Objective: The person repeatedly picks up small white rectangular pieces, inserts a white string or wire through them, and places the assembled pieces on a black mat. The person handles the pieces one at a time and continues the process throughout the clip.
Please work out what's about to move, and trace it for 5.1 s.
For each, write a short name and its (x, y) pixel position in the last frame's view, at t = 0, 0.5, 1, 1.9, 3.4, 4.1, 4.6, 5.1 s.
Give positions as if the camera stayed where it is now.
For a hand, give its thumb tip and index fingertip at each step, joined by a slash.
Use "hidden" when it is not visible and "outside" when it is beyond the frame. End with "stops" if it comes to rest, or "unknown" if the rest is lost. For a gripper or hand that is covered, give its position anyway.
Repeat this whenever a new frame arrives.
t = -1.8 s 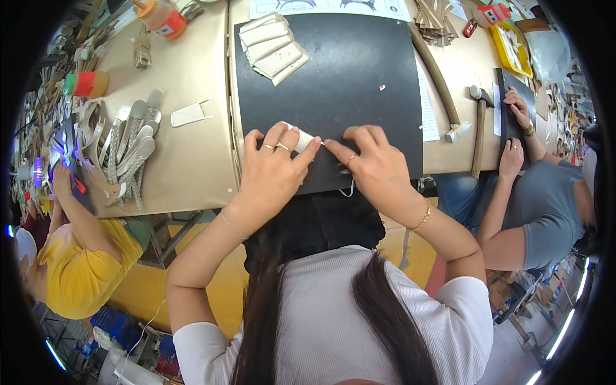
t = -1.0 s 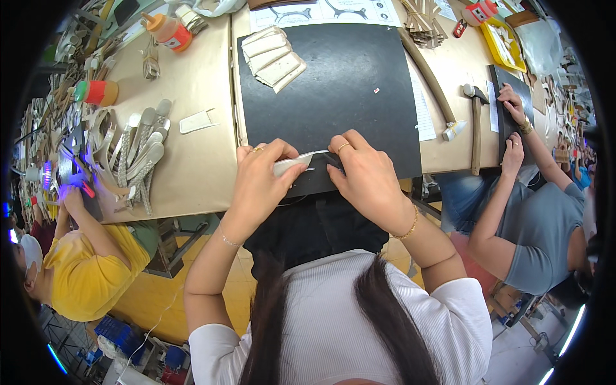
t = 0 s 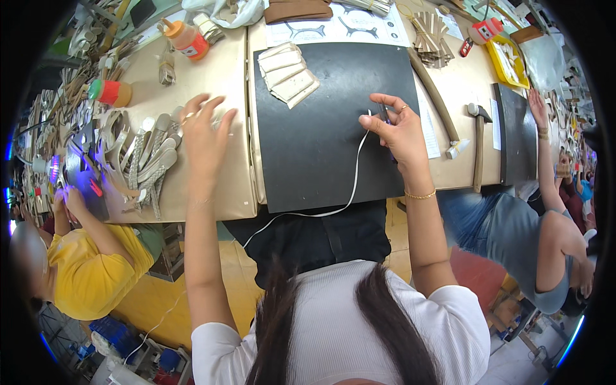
small white rectangular piece: (225, 145) (204, 141) stops
small white rectangular piece: hidden (280, 54) (317, 148) (306, 161) (304, 163) (310, 165) stops
long white string: (356, 173) (369, 171) (390, 168) (318, 186) (341, 195) (341, 192) (341, 192) (346, 186)
purple-handled thread snips: (387, 117) (433, 140) (462, 135) (341, 172) (316, 143) hidden hidden hidden
left hand: (232, 113)/(219, 99) (282, 70)/(275, 60) (313, 148)/(313, 135) (327, 187)/(317, 185) (317, 196)/(307, 171) (317, 199)/(308, 173) stops
right hand: (358, 117)/(369, 102) (425, 111)/(422, 111) (467, 106)/(465, 99) (318, 185)/(321, 177) (300, 150)/(313, 154) (311, 157)/(310, 149) (317, 158)/(312, 152) (348, 157)/(332, 151)

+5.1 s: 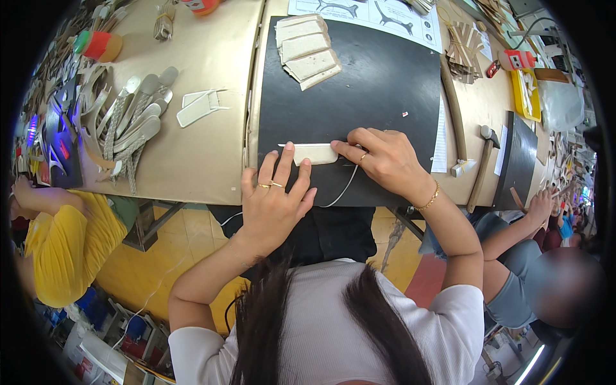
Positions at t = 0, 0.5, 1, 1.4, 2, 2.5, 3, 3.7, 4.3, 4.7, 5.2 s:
small white rectangular piece: (315, 154) (312, 154) (306, 158) (307, 159) (323, 154) (324, 155) (322, 166) (326, 167) (324, 167) (314, 167) (314, 162)
long white string: (346, 186) (345, 188) (344, 188) (345, 186) (348, 197) (341, 204) (344, 196) (341, 204) (339, 208) stops
left hand: (306, 191)/(306, 163) (303, 174)/(314, 149) (285, 177)/(297, 153) (290, 172)/(290, 151) (311, 179)/(319, 158) (311, 178)/(323, 157) (301, 163)/(315, 146) (311, 164)/(316, 147) (311, 165)/(317, 147) (299, 160)/(310, 138) (301, 162)/(308, 138)
right hand: (355, 155)/(338, 145) (351, 158)/(342, 147) (353, 158)/(336, 141) (348, 152)/(339, 137) (338, 157)/(338, 149) (342, 168)/(335, 154) (343, 157)/(336, 142) (334, 156)/(333, 145) (336, 172)/(328, 151) (328, 167)/(318, 148) (343, 186)/(332, 168)

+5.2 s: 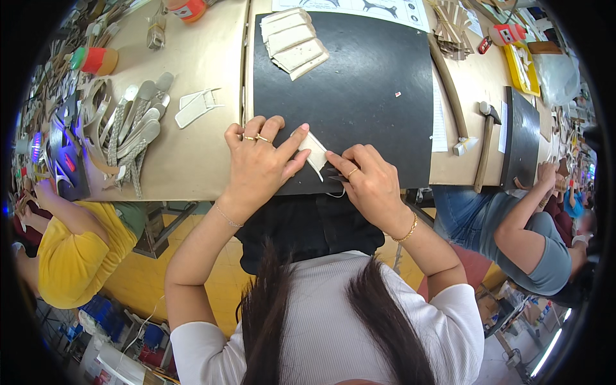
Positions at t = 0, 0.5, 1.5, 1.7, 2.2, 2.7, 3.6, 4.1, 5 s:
small white rectangular piece: (312, 150) (309, 148) (294, 153) (298, 159) (294, 151) (198, 117) stops
long white string: (339, 195) (338, 198) (332, 163) (328, 164) (331, 197) (325, 190) (333, 153) (360, 174) (362, 197)
purple-handled thread snips: hidden hidden (347, 178) (342, 175) (344, 162) (372, 146) (369, 166) (392, 171) (415, 178)
left hand: (300, 153)/(304, 128) (309, 137)/(299, 124) (299, 160)/(289, 135) (299, 162)/(290, 136) (299, 158)/(282, 131) (286, 152)/(264, 123) (333, 170)/(333, 165) (343, 199)/(342, 193) (355, 146)/(356, 125)
right hand: (343, 172)/(330, 155) (345, 179)/(330, 153) (341, 185)/(349, 168) (335, 179)/(342, 164) (338, 165)/(342, 155) (339, 152)/(358, 126) (346, 158)/(337, 161) (369, 163)/(366, 165) (389, 178)/(385, 174)

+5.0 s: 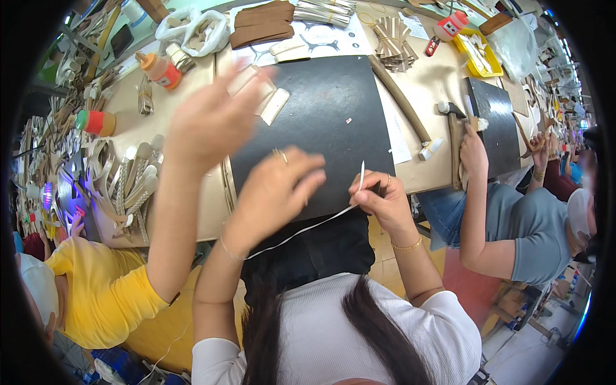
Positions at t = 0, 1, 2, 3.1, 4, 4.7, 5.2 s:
small white rectangular piece: (292, 54) (292, 54) (298, 56) (294, 169) (290, 199) (287, 197) (293, 200)
small white rectangular piece: (286, 45) (286, 45) (295, 41) (262, 160) stops
long white string: (332, 218) (338, 213) (346, 209) (338, 207) (284, 189) (280, 188) (289, 191)
purple-handled thread snips: (377, 191) (373, 183) (362, 187) (365, 180) hidden hidden hidden
left hand: (315, 175)/(314, 157) (239, 112)/(248, 102) (289, 54)/(279, 31) (302, 204)/(295, 178) (292, 227)/(289, 205) stops
right hand: (353, 195)/(349, 193) (353, 187)/(348, 187) (342, 186)/(334, 186) (345, 175)/(339, 173) (306, 199)/(296, 188) (301, 199)/(296, 190) (318, 205)/(306, 192)

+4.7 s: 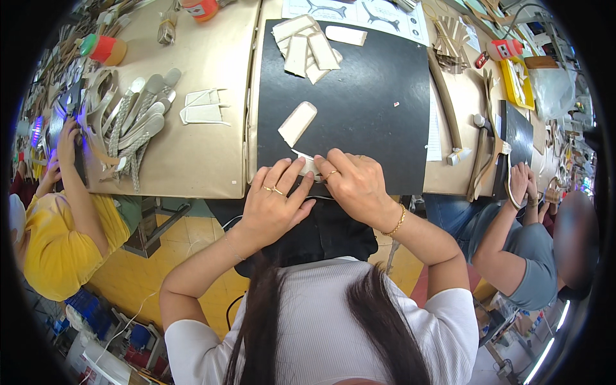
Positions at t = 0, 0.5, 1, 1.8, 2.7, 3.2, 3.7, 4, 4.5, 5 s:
small white rectangular piece: (310, 167) (316, 171) (318, 170) (324, 179) (322, 187) (325, 176) stops
long white string: (304, 155) (313, 160) (322, 163) (340, 200) (330, 205) (338, 156) (340, 192) (338, 171) (334, 164) (336, 194)
left hand: (308, 201)/(308, 176) (304, 203)/(308, 177) (303, 202)/(308, 175) (309, 188)/(329, 169) (308, 174)/(328, 166) (304, 180)/(311, 159) (307, 179)/(313, 161) (311, 180)/(314, 161) stops
right hand: (325, 172)/(322, 161) (341, 182)/(333, 166) (355, 191)/(344, 172) (346, 179)/(346, 165) (354, 195)/(341, 173) (338, 163)/(340, 152) (335, 171)/(337, 163) (332, 174)/(336, 165) (338, 170)/(332, 155) (337, 184)/(332, 168)

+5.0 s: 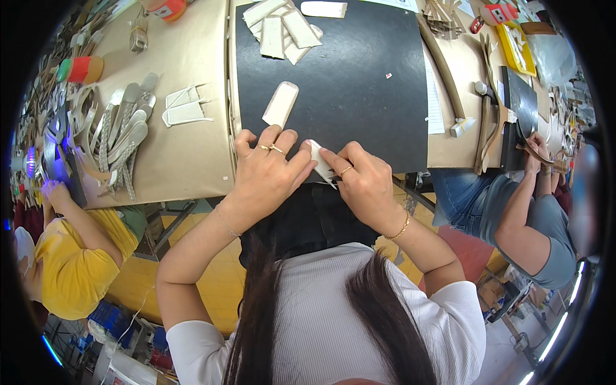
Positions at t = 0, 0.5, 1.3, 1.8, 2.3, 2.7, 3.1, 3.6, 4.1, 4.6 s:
small white rectangular piece: (321, 161) (302, 153) (304, 151) (299, 154) (290, 168) (262, 156) (184, 117) stops
long white string: (333, 178) (309, 190) (309, 187) (341, 169) (323, 166) (302, 186) (335, 172) (349, 127) (371, 153) (338, 124)
purple-handled thread snips: hidden hidden hidden hidden (336, 175) (345, 157) (419, 137) (419, 126) (433, 127) (409, 149)
left hand: (308, 163)/(306, 147) (292, 156)/(297, 137) (297, 158)/(291, 131) (298, 157)/(286, 138) (283, 172)/(273, 152) (252, 157)/(236, 142) (236, 127)/(215, 104) (343, 144)/(346, 145) (358, 171)/(357, 166) (333, 139)/(349, 140)
right hand: (333, 167)/(326, 151) (324, 158)/(308, 143) (342, 174)/(326, 153) (343, 171)/(353, 137) (328, 182)/(327, 160) (335, 165)/(334, 143) (385, 131)/(398, 98) (421, 82)/(407, 71) (422, 87)/(412, 83) (394, 115)/(383, 122)

